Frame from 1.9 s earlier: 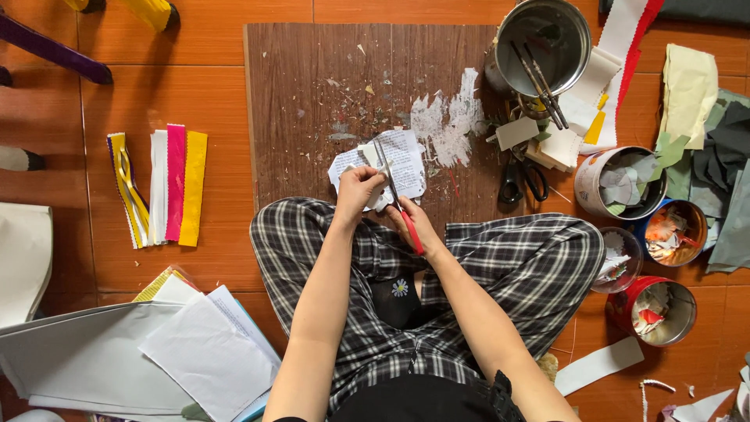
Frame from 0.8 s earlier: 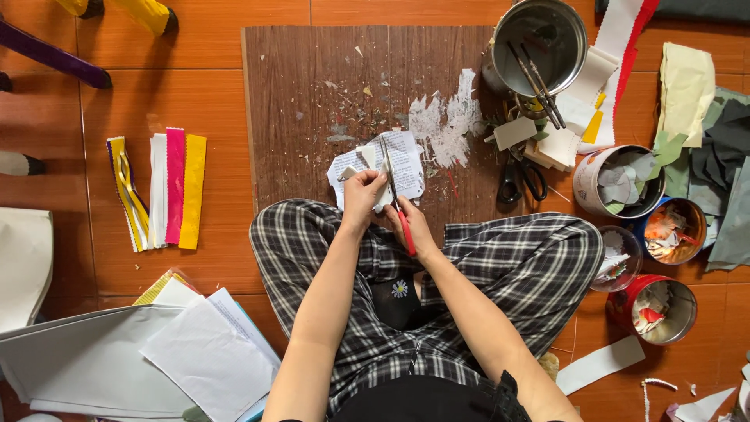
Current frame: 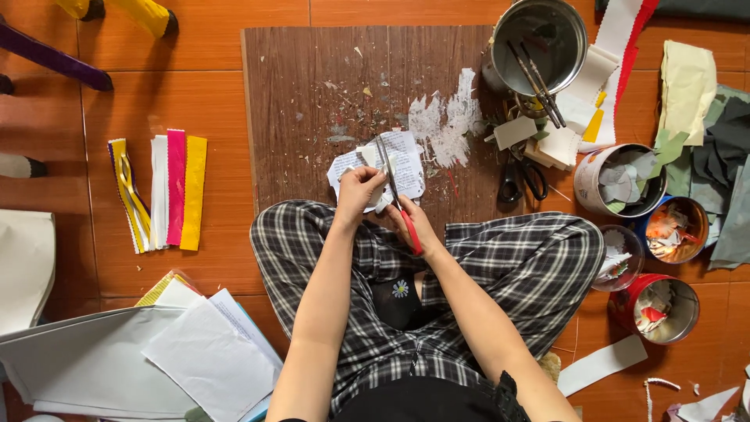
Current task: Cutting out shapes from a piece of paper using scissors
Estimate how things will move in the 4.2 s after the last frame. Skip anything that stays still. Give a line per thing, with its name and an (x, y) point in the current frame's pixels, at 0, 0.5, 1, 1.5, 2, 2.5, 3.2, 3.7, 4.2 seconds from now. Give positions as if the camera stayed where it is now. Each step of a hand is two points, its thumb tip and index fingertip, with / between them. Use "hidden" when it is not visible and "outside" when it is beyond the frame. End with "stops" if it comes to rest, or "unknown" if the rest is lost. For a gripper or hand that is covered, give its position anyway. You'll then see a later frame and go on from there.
small folded white paper piece: (379, 168) (378, 157) (380, 157) (384, 154) (386, 154) (382, 154) (386, 152) (380, 148) (380, 153)

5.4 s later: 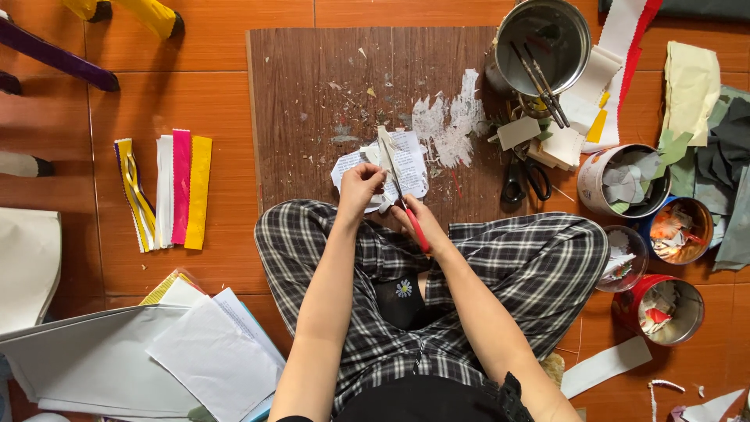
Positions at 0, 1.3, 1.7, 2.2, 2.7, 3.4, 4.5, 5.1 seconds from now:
red-handled scissors: (402, 199) (400, 200) (419, 205) (424, 129) (424, 133) (413, 147) (433, 150) (420, 149)
small folded white paper piece: (384, 151) (388, 152) (378, 143) (405, 159) (411, 154) (379, 154) (376, 153) (373, 151)
left hand: (386, 172)/(383, 172) (388, 175)/(386, 173) (377, 166)/(377, 165) (394, 169)/(395, 166) (402, 172)/(397, 153) (374, 150)/(371, 154) (371, 151)/(365, 152) (370, 153)/(364, 155)
right hand: (390, 210)/(395, 212) (389, 207)/(393, 214) (413, 221)/(415, 222) (409, 145)/(416, 127) (417, 145)/(416, 122) (395, 173)/(402, 148) (410, 162)/(427, 146) (403, 165)/(418, 149)

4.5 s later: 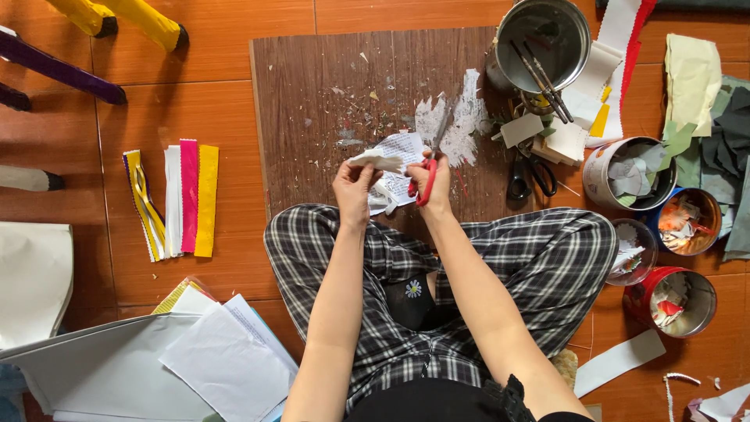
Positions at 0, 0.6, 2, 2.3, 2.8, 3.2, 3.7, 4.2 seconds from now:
red-handled scissors: (432, 156) (420, 155) (408, 202) (410, 206) (404, 205) (404, 205) (408, 209) (424, 213)
small folded white paper piece: (376, 162) (373, 160) (381, 171) (391, 176) (404, 178) (404, 180) (402, 185) (395, 175)
left hand: (371, 160)/(366, 161) (371, 161)/(365, 163) (386, 172)/(381, 174) (388, 173)/(381, 175) (385, 170)/(380, 172) (388, 177)/(385, 178) (386, 177)/(384, 179) (379, 169)/(378, 168)
right hand: (410, 168)/(427, 152) (403, 172)/(418, 156) (399, 212)/(396, 212) (398, 214)/(402, 216) (388, 215)/(395, 211) (390, 210)/(399, 213) (395, 216)/(398, 213) (413, 228)/(420, 214)

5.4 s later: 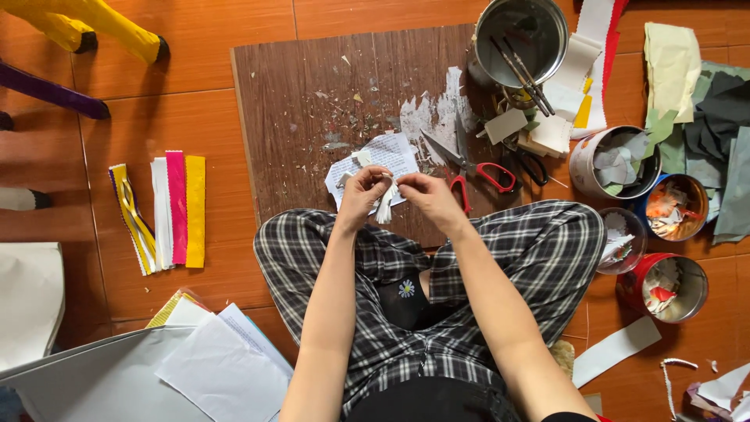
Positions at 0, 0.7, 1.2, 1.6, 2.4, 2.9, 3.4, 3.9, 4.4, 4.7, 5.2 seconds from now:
small folded white paper piece: (386, 197) (381, 178) (377, 178) (388, 181) (398, 186) (403, 189) (401, 190) (397, 200) (398, 190) (397, 168) (583, 213)
left hand: (392, 181)/(390, 171) (370, 165)/(369, 158) (381, 171)/(378, 160) (382, 168)/(380, 162) (402, 193)/(399, 181) (403, 197)/(402, 183) (400, 199)/(404, 188) (396, 196)/(398, 190) (370, 197)/(371, 192) (375, 175)/(371, 171) (291, 155)/(280, 143)
right hand: (398, 190)/(395, 183) (391, 170)/(380, 162) (384, 187)/(385, 173) (390, 193)/(391, 180) (398, 186)/(399, 182) (401, 186)/(400, 184) (403, 191)/(405, 190) (407, 182)/(403, 178) (398, 173)/(401, 167) (384, 185)/(387, 179) (566, 220)/(585, 219)

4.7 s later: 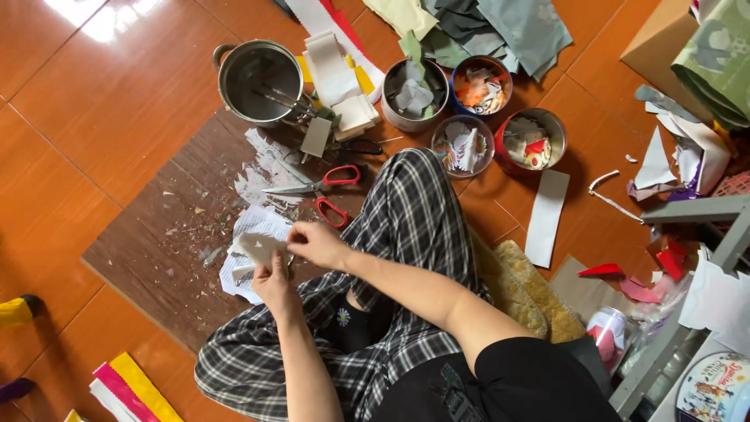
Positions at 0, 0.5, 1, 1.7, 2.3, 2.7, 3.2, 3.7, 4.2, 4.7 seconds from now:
small folded white paper piece: (260, 247) (447, 149) stops
printed white paper sheet: (252, 243) (252, 243) (237, 242) (233, 241) (230, 254) (235, 257) (232, 254) (239, 261) (242, 264) (251, 258)
left hand: (275, 252)/(272, 251) (216, 284)/(202, 281) (248, 259)/(230, 268) (257, 268)/(247, 254) (256, 272)/(251, 258) (258, 264)/(257, 254) (275, 252)/(272, 247) (278, 256)/(272, 241) (274, 262)/(272, 247) (292, 255)/(278, 242)
right hand: (289, 253)/(288, 246) (461, 152)/(473, 140) (284, 206)/(288, 190) (283, 209)/(277, 198) (293, 242)/(268, 229) (280, 248)/(280, 239) (280, 243)/(267, 236) (279, 252)/(265, 246) (268, 247)/(272, 245) (290, 253)/(276, 238)

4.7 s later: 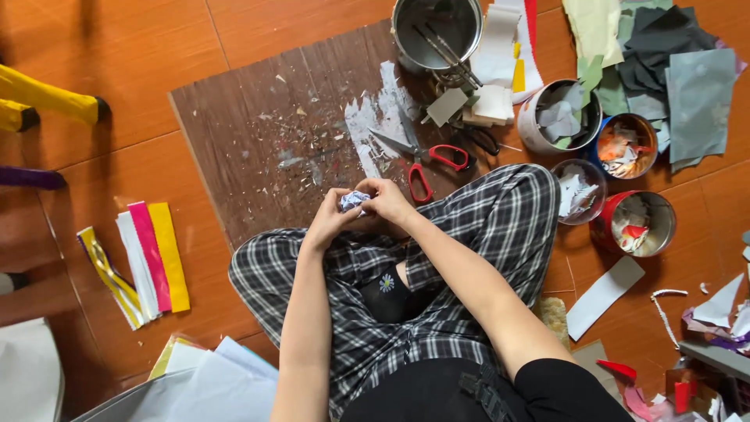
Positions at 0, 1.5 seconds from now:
left hand: (364, 214)/(354, 195) (347, 201)/(348, 200)
right hand: (359, 210)/(353, 190) (469, 111)/(470, 116)

